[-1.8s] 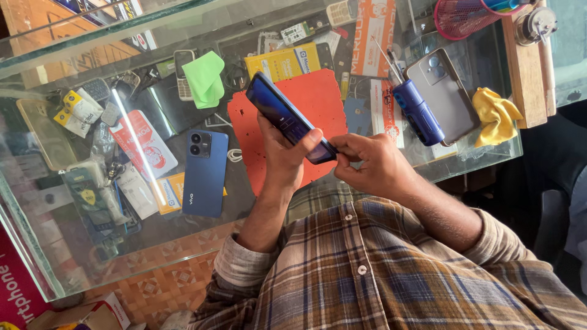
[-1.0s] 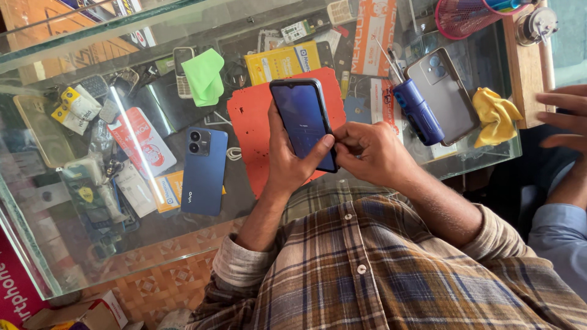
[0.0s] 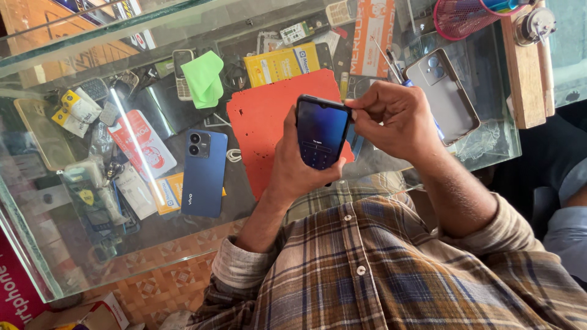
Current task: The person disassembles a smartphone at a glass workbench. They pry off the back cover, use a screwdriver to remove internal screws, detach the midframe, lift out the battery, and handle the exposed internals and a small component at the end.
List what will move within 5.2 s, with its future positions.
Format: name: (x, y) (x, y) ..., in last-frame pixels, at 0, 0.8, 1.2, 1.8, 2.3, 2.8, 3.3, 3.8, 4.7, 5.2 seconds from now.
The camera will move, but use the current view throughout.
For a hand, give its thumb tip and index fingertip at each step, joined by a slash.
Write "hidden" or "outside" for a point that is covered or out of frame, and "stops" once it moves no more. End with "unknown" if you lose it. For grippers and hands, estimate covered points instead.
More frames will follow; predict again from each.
smartphone body: (321, 135) (339, 150) (344, 153) (285, 132) (296, 120) (305, 128) (315, 137) (313, 132) stops
hollow phone midframe: hidden hidden hidden (284, 133) (294, 120) (270, 142) (268, 139) (263, 124) (278, 101) (278, 101)
left hand: (342, 158)/(297, 100) (339, 178)/(329, 117) (341, 179)/(332, 116) (261, 131)/(294, 101) (294, 133)/(265, 92) (272, 140)/(272, 88) (256, 129)/(273, 106) (252, 126)/(232, 98) (313, 169)/(298, 126) (317, 159)/(302, 119)
right hand: (354, 114)/(352, 111) (370, 138)/(344, 113) (362, 129)/(347, 113) (298, 192)/(320, 120) (307, 173)/(333, 107) (329, 139)/(333, 104) (334, 133)/(328, 119) (334, 127)/(336, 103) (398, 108)/(413, 77) (544, 17)/outside

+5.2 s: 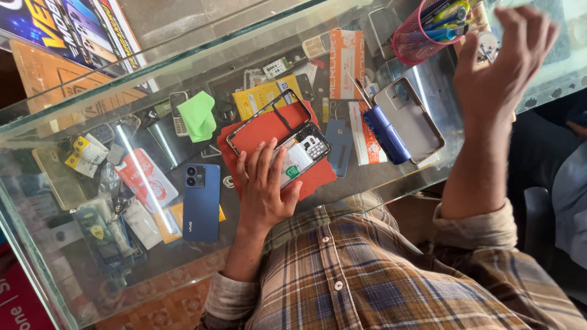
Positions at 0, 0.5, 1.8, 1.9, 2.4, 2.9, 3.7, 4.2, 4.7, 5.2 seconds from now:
smartphone body: (295, 158) (290, 160) (276, 168) stops
blue phone back cover: (201, 203) (201, 203) (188, 183) (183, 174) (258, 129) (258, 135) stops
small blue screwdriver: hidden hidden (319, 170) (320, 170) (327, 160) (308, 143) (298, 157) (292, 152) (298, 147) (299, 150)
left hand: (299, 181)/(281, 148) (295, 180)/(278, 150) (186, 197)/(178, 192) (171, 186)/(170, 182) (242, 124)/(242, 112) (300, 191)/(281, 164) (271, 174)/(258, 151) (252, 152)/(250, 135) (290, 176)/(289, 163) (292, 174)/(288, 164)

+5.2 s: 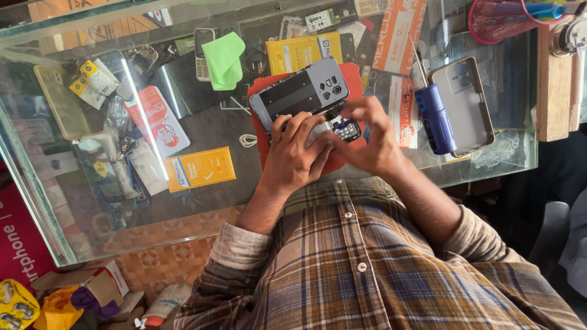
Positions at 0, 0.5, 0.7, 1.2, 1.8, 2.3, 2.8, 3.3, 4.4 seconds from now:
small blue screwdriver: (345, 119) (379, 113) (378, 121) (366, 134) (348, 143) (351, 137) (347, 141) (359, 136) (375, 131)
left hand: (329, 145)/(327, 133) (332, 132)/(330, 131) (332, 128)/(328, 128) (332, 122)/(325, 121) (292, 100)/(291, 93) (314, 143)/(320, 131) (334, 153)/(334, 147) (339, 149)/(334, 145) (330, 135)/(325, 131)
right hand: (340, 131)/(355, 114) (366, 124)/(401, 96) (368, 132)/(403, 102) (358, 144)/(387, 125) (343, 145)/(352, 136) (344, 146)/(358, 127) (345, 148)/(358, 135) (357, 141)/(378, 121) (369, 140)/(397, 121)

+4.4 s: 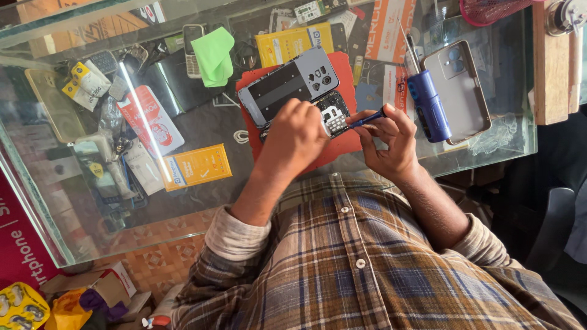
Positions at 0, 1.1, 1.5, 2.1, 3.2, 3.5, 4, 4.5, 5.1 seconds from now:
small blue screwdriver: (365, 120) (351, 132) (350, 125) (350, 129) (375, 112) (366, 122) (371, 117) (373, 116) (367, 120)
left hand: (321, 127)/(315, 122) (309, 137)/(311, 127) (333, 151)/(330, 132) (333, 150)/(335, 131) (340, 129)/(335, 125) (335, 126)/(330, 124) (318, 122)/(314, 116) (338, 130)/(337, 128) (292, 94)/(287, 92)
right hand: (361, 130)/(386, 108) (346, 135)/(356, 122) (350, 134)/(363, 113) (348, 139)/(361, 121) (364, 124)/(398, 99) (363, 128)/(384, 115) (364, 126)/(391, 109) (364, 128)/(394, 108) (362, 127)/(386, 115)

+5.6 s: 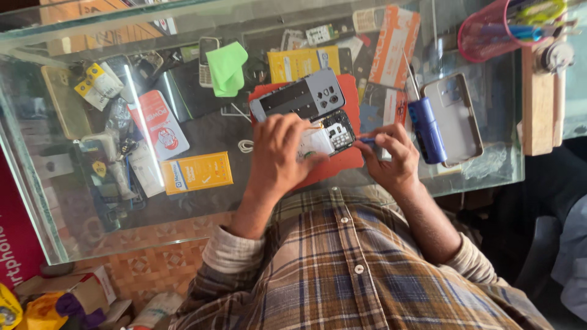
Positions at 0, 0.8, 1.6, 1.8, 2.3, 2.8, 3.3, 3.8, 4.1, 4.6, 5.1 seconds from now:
small blue screwdriver: (367, 141) (370, 139) (368, 142) (370, 147) (391, 131) (406, 120) (390, 119) (400, 115) (402, 113) (405, 106) (386, 113)
blue cylindrical tool holder: (427, 131) (427, 131) (427, 131) (427, 131) (427, 131) (427, 131) (427, 131) (427, 131) (427, 131) (427, 131) (445, 128)
left hand: (324, 150)/(304, 122) (334, 171)/(330, 153) (337, 169)/(349, 150) (338, 167)/(349, 151) (350, 148)/(350, 140) (348, 145)/(344, 140) (323, 134)/(327, 128) (347, 149)/(347, 146) (356, 143)/(352, 138) (347, 135)/(346, 131) (283, 99)/(282, 93)
right hand: (355, 142)/(378, 136) (363, 144)/(385, 128) (360, 147)/(384, 129) (365, 151)/(383, 132) (382, 138)/(416, 110) (395, 129)/(439, 95) (379, 130)/(419, 95) (388, 129)/(430, 98) (391, 127)/(433, 96) (395, 118)/(434, 87) (376, 122)/(415, 94)

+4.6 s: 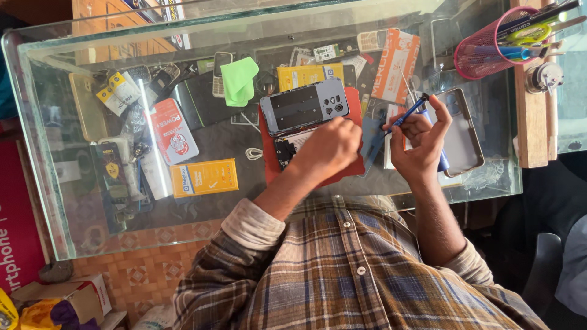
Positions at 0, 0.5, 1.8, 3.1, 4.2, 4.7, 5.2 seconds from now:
small blue screwdriver: (405, 116) (387, 122) (370, 127) (385, 125) (371, 117) (355, 124) (359, 122)
left hand: (350, 142)/(349, 138) (292, 107)/(290, 101) (348, 162)/(346, 140) (354, 150)/(347, 142) (314, 126)/(313, 120) (297, 118)/(300, 104) (349, 161)/(342, 136)
right hand: (395, 128)/(431, 99) (377, 131)/(413, 104) (355, 139)/(380, 120) (377, 135)/(411, 109) (361, 129)/(388, 110) (346, 127)/(362, 119) (353, 129)/(370, 112)

